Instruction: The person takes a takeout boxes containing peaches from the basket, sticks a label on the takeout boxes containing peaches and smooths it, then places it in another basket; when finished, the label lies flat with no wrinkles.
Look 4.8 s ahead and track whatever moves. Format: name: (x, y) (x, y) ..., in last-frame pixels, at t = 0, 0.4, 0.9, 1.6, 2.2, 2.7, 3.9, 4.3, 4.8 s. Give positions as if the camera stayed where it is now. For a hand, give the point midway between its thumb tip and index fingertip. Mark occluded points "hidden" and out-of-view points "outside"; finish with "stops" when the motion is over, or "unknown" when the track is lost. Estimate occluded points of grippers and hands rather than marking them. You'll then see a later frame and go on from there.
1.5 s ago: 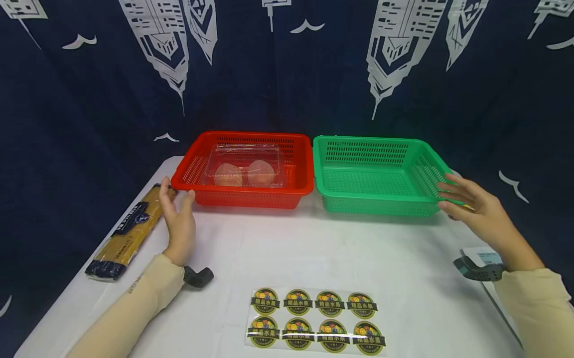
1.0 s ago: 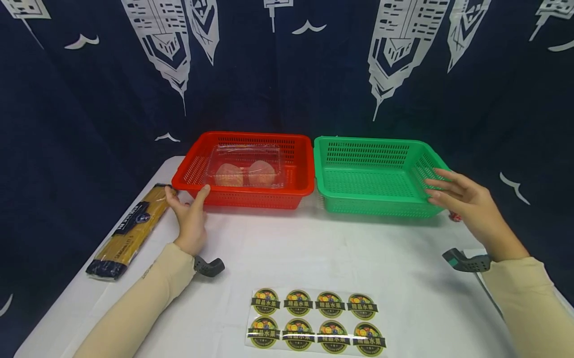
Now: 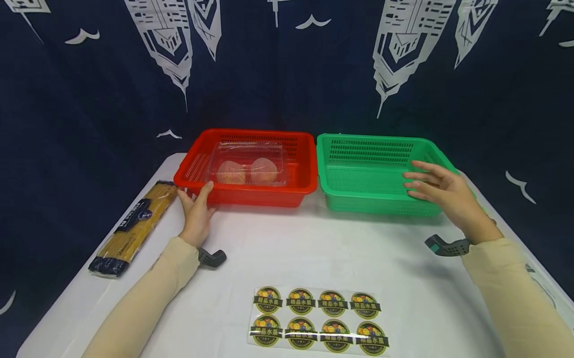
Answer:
right hand: (418, 174) (412, 173) (409, 172) (390, 165) (369, 160) (350, 158) (317, 146) (309, 139) (296, 139)

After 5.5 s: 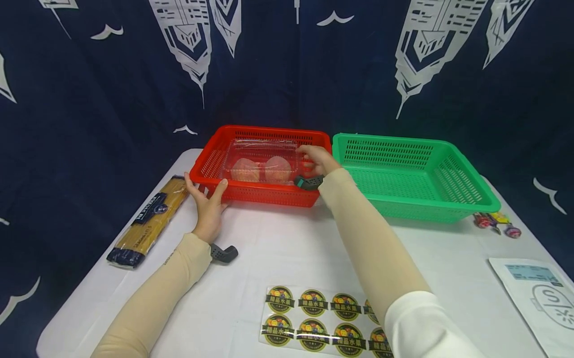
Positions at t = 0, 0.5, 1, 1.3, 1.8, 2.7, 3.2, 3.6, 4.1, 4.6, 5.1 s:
clear plastic takeout box of peaches: (262, 162) (262, 162) (262, 162) (262, 162) (261, 160) (260, 158) (268, 153) (283, 145) (310, 142) (331, 148) (342, 158)
right hand: (303, 149) (298, 158) (297, 162) (295, 163) (294, 159) (301, 143) (307, 135) (324, 128) (353, 128) (377, 135) (391, 145)

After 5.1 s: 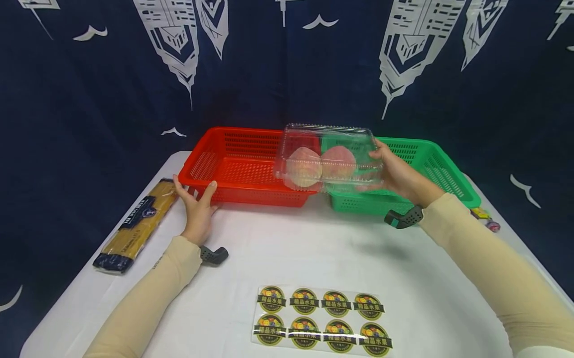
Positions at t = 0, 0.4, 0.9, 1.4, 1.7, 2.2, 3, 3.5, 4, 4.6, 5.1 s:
clear plastic takeout box of peaches: (329, 158) (330, 168) (336, 178) (337, 187) (335, 196) (330, 220) (323, 238) stops
right hand: (376, 145) (381, 154) (388, 163) (390, 174) (392, 184) (385, 206) (376, 227) (373, 224) (371, 220) (369, 217) (374, 213)

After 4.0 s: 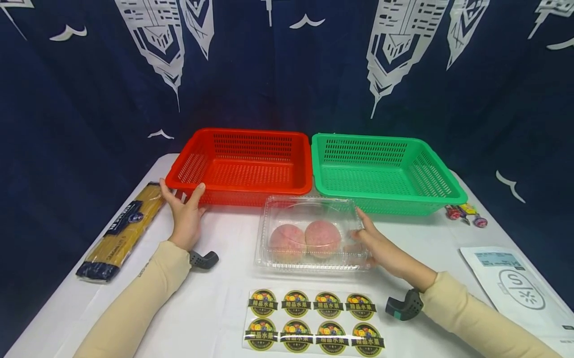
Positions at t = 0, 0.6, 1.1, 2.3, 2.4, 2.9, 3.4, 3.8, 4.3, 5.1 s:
round black and gold fruit label: (263, 303) (263, 303) (263, 303) (263, 303) (263, 303) (263, 303) (264, 308) (264, 308) (265, 309) (268, 315)
left hand: (187, 180) (186, 180) (194, 171) (252, 287) (252, 294) (258, 299) (264, 309) (265, 311) (266, 312) (268, 305)
right hand: (361, 219) (359, 216) (364, 212) (303, 290) (296, 297) (276, 313) (267, 307) (270, 309) (263, 310) (277, 308)

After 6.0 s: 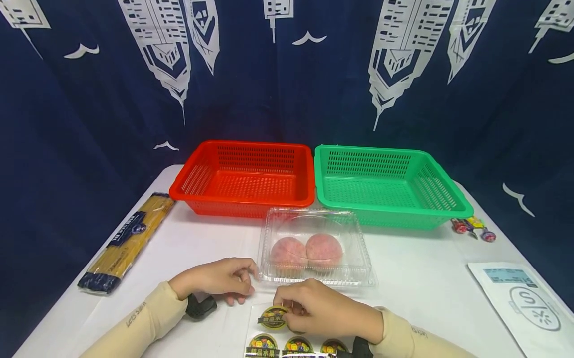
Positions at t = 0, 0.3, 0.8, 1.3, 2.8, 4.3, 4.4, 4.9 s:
round black and gold fruit label: (274, 317) (275, 313) (289, 279) (311, 248) (313, 230) stops
left hand: (263, 286) (265, 246) (272, 228) (277, 227) stops
right hand: (291, 316) (288, 309) (302, 278) (321, 246) (322, 227) (336, 224) (340, 217) (405, 169)

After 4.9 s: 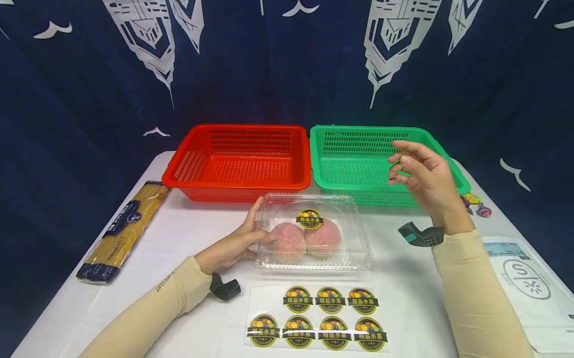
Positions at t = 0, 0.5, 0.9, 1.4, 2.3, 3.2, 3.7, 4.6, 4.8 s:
clear plastic takeout box of peaches: (310, 233) (311, 234) (312, 235) (311, 235) (313, 239) (322, 193) (338, 166) (365, 140) (370, 139)
round black and gold fruit label: (309, 219) (309, 219) (309, 219) (309, 219) (313, 223) (320, 176) (333, 146) (359, 123) (365, 123)
left hand: (273, 215) (274, 216) (274, 216) (273, 216) (275, 215) (276, 172) (292, 145) (320, 125) (326, 125)
right hand: (401, 152) (489, 141) (499, 164) (468, 172) (459, 177) stops

